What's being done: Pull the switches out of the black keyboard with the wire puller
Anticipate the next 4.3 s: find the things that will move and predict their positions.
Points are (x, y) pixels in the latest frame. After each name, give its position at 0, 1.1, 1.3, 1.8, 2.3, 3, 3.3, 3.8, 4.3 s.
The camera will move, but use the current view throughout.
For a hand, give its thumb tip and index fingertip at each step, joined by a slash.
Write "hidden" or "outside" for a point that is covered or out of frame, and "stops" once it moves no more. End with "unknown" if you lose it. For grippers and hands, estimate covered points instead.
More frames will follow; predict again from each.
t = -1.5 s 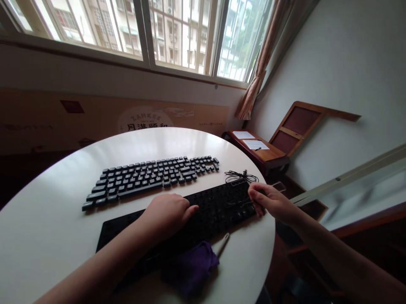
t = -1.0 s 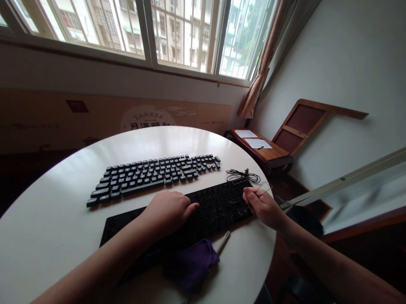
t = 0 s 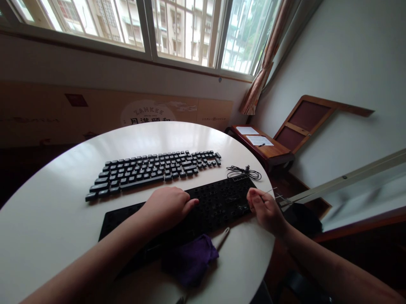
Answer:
wire keycap puller: (263, 198) (221, 209) (220, 201) (213, 174) (210, 170) (265, 187) (261, 188) (268, 196) (243, 214)
small dark keycap: hidden hidden (200, 190) (205, 176) (202, 172) hidden hidden hidden hidden
left hand: (197, 201)/(183, 211) (204, 201)/(209, 203) (204, 199)/(206, 201) (203, 205)/(193, 212) (203, 207)/(192, 215) (204, 203)/(193, 213) (203, 203)/(193, 213) (203, 204)/(192, 215) (211, 213)/(202, 213)
right hand: (252, 188)/(253, 204) (209, 201)/(199, 198) (207, 198)/(200, 195) (206, 178)/(204, 175) (202, 172)/(201, 172) (252, 179)/(257, 195) (247, 180)/(255, 195) (259, 185)/(262, 203) (236, 213)/(234, 224)

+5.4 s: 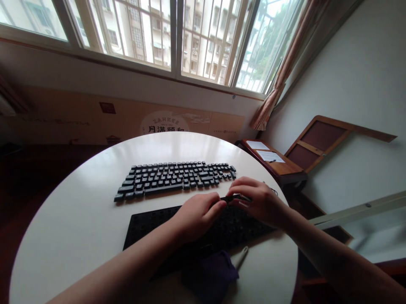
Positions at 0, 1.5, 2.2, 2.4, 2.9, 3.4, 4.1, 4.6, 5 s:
wire keycap puller: (249, 198) (300, 199) (292, 206) (294, 215) (295, 216) (298, 206) (255, 224) (240, 215) (241, 185)
small dark keycap: hidden hidden hidden hidden hidden (281, 212) (227, 205) (224, 201) (231, 186)
left hand: (226, 204)/(219, 213) (222, 209)/(205, 215) (221, 213)/(204, 216) (221, 214)/(204, 217) (222, 214)/(205, 218) (221, 214)/(205, 218) (223, 207)/(218, 214) (225, 209)/(225, 214) (227, 217)/(222, 224)
right hand: (233, 198)/(228, 196) (289, 190)/(284, 200) (282, 197)/(285, 214) (284, 205)/(283, 222) (295, 199)/(294, 217) (303, 190)/(299, 208) (248, 227)/(248, 229) (231, 208)/(224, 204) (234, 188)/(232, 185)

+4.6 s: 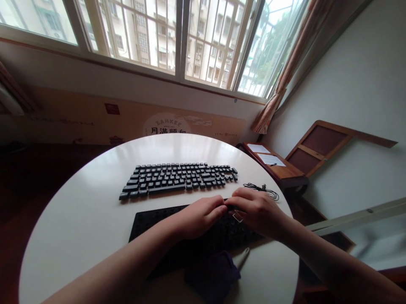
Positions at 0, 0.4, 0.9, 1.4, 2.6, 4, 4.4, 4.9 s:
wire keycap puller: (242, 215) (243, 187) (241, 183) (238, 182) (303, 207) (316, 215) (272, 233) (267, 228)
small dark keycap: (226, 202) (233, 188) (230, 181) (229, 181) hidden hidden hidden hidden
small dark keycap: hidden hidden hidden hidden hidden (291, 215) (245, 213) (231, 203)
left hand: (228, 209)/(227, 214) (230, 217)/(225, 224) (231, 220)/(222, 230) (230, 222)/(223, 230) (231, 220)/(224, 227) (224, 240)/(238, 226) (238, 222)/(233, 218) (230, 210)/(225, 219)
right hand: (233, 209)/(226, 204) (236, 190)/(233, 187) (233, 185)/(233, 183) (231, 185)/(230, 182) (290, 193)/(290, 205) (312, 198)/(309, 214) (264, 230)/(260, 238) (267, 231)/(250, 226)

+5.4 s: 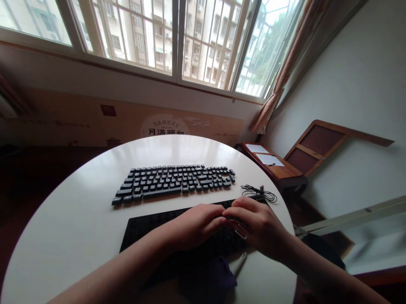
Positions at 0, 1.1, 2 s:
wire keycap puller: (241, 229) (244, 185) (252, 293)
small dark keycap: (225, 213) (233, 183) (251, 193)
left hand: (229, 221)/(223, 229) (223, 214)/(224, 225) (225, 215)/(214, 220)
right hand: (232, 222)/(223, 217) (236, 184)/(235, 183) outside/(252, 302)

